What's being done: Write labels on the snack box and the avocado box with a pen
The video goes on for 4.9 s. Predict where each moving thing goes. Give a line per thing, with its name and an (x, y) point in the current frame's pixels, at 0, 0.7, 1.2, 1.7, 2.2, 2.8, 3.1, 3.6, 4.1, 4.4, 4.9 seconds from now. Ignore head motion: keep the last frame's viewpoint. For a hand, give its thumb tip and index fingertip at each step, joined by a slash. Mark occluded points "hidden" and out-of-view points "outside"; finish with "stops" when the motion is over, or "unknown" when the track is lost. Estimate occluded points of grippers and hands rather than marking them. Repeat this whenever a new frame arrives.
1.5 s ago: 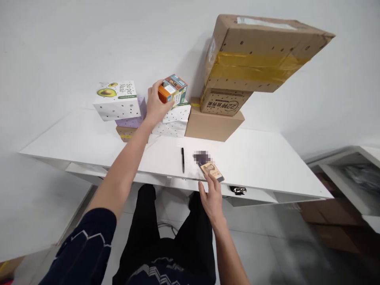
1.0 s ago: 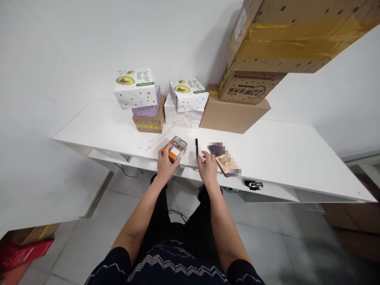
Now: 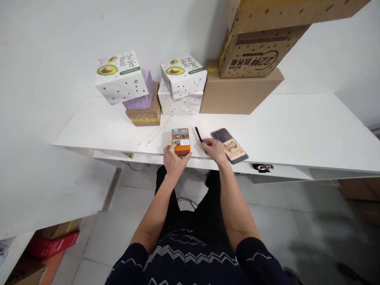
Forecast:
black pen: (200, 138) (200, 137) (200, 137) (201, 136) (203, 136) (203, 136) (204, 135) (221, 130) (210, 131) (206, 131) (204, 131)
left hand: (189, 153)/(175, 143) (189, 152)/(175, 144) (189, 152)/(175, 143) (189, 152)/(175, 143) (179, 148)/(169, 147) (182, 149)/(177, 156) (185, 150)/(182, 145) (187, 152)/(187, 146) stops
right hand: (202, 144)/(201, 142) (200, 142)/(202, 139) (199, 142)/(201, 137) (199, 141)/(201, 137) (201, 140)/(203, 136) (201, 140)/(204, 136) (202, 140)/(205, 135) (207, 128)/(207, 131) (195, 130)/(194, 133) stops

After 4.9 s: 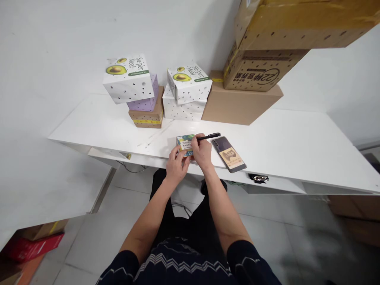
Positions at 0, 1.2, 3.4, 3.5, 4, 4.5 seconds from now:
small colorful snack box: (185, 145) (188, 147) (180, 143) (187, 145) (182, 141) (176, 137)
black pen: (206, 138) (202, 146) stops
smartphone with patterned case: (229, 154) (224, 149) (199, 162) (212, 160) (224, 147) (233, 154)
left hand: (188, 158)/(187, 151) (188, 157)/(187, 151) (187, 158)/(186, 151) (186, 157)/(185, 150) (190, 151)/(178, 140) (181, 148)/(173, 136)
right hand: (194, 137)/(193, 140) (219, 155)/(229, 147) (210, 154)/(190, 152) (222, 152)/(204, 150) (222, 153)/(228, 145) (213, 141)/(219, 131)

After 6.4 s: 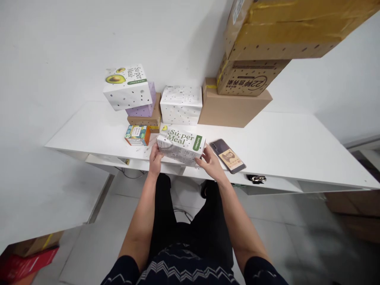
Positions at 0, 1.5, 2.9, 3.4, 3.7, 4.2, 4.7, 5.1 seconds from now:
black pen: (203, 147) (203, 147) (209, 143) (215, 125) (206, 124) (201, 124) (237, 130) (203, 150)
white avocado Super Meal box: (181, 144) (179, 154) (180, 141) (177, 140) (176, 140) (176, 139) (179, 142) (180, 141)

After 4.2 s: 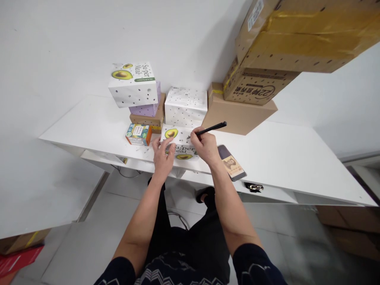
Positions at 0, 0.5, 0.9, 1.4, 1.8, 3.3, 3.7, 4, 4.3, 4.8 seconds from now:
black pen: (209, 129) (248, 141) (207, 157) (207, 161) stops
smartphone with patterned case: (231, 163) (231, 163) (231, 163) (226, 158) (248, 181) (196, 179) (194, 174) (193, 172) (196, 170) (238, 152)
right hand: (192, 134)/(192, 138) (222, 132)/(218, 138) (203, 156)/(206, 157) (220, 161)/(227, 153) (251, 170)/(231, 161) (203, 153)/(179, 148) (203, 154)/(178, 149) (203, 153)/(178, 148) (208, 155)/(185, 149) (232, 159)/(240, 150)

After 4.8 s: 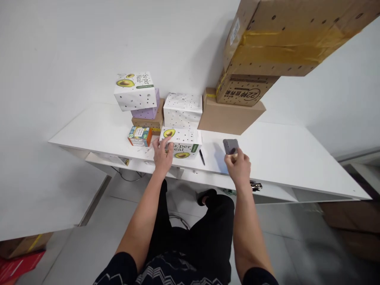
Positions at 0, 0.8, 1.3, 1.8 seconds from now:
smartphone with patterned case: (232, 149) (231, 161) stops
white avocado Super Meal box: (180, 143) (164, 149) (141, 142) (142, 139)
left hand: (172, 143)/(170, 138) (157, 153)/(153, 146) (134, 140)/(129, 134) (142, 150)/(119, 144)
right hand: (228, 156)/(235, 148) (179, 157)/(180, 149) (160, 152)/(159, 142) (192, 149)/(190, 144)

